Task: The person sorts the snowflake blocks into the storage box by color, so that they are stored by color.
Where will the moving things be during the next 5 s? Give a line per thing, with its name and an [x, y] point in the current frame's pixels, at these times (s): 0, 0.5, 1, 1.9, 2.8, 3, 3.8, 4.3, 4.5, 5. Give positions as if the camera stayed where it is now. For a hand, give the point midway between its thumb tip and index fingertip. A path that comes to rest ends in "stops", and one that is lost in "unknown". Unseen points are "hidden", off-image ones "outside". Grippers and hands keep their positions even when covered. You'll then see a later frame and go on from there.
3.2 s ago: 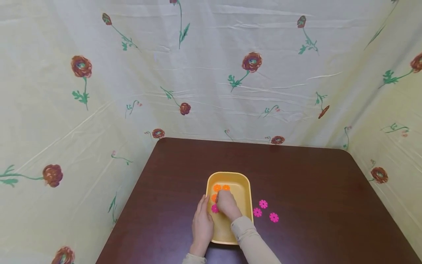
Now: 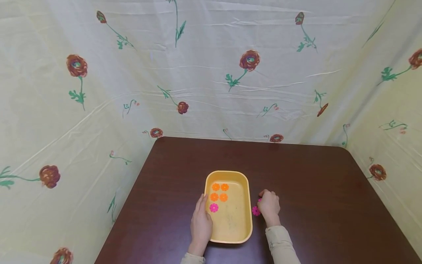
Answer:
pink snowflake block: [260, 202] [260, 201] [260, 198] hidden [224, 194] [223, 194] [223, 205] stops

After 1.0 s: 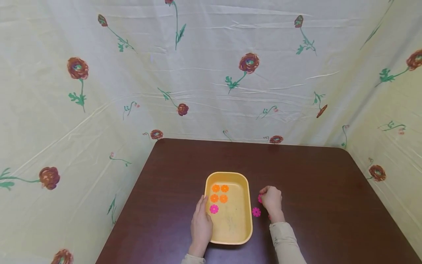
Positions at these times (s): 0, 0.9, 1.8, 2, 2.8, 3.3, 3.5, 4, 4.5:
pink snowflake block: [260, 199] hidden [224, 195] [223, 195] [223, 207] stops

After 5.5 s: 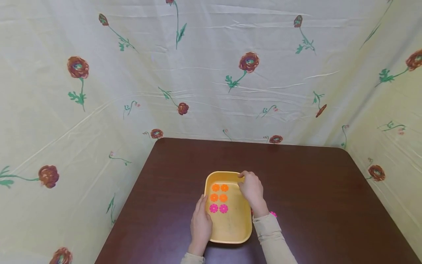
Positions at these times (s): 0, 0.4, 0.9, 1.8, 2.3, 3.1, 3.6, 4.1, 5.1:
pink snowflake block: [256, 212] [256, 212] [256, 212] [255, 210] [255, 209] [254, 210] [260, 197] [246, 181] [221, 191]
right hand: [232, 179] [242, 182] [247, 196] [247, 208] [248, 205] [248, 205] [253, 192] [240, 177] [217, 185]

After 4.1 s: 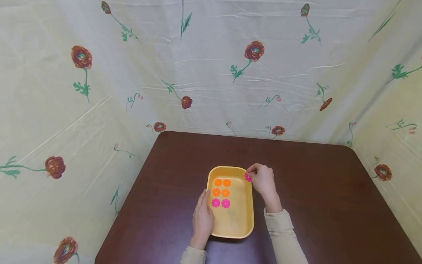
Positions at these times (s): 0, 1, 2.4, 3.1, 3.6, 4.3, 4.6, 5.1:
pink snowflake block: [249, 177] [225, 185] [218, 201] [227, 206] [210, 226] stops
right hand: [242, 172] [219, 180] [210, 200] [211, 199] [210, 199] [225, 183] [231, 185] [246, 189]

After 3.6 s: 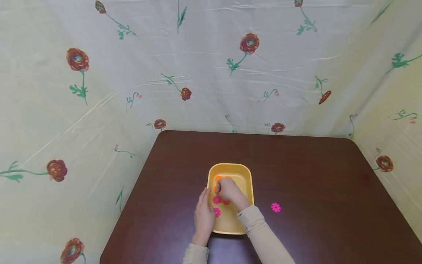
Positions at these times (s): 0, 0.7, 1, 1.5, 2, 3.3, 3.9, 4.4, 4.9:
pink snowflake block: [276, 208] [276, 208] [276, 208] hidden hidden [265, 202] [269, 195] [267, 183] [262, 176]
left hand: [203, 195] [204, 195] [203, 196] [203, 197] [203, 197] [201, 188] [204, 185] stops
right hand: [214, 193] [228, 176] [233, 178] [248, 181] [257, 191] [260, 200] [263, 195] [259, 181] [255, 171]

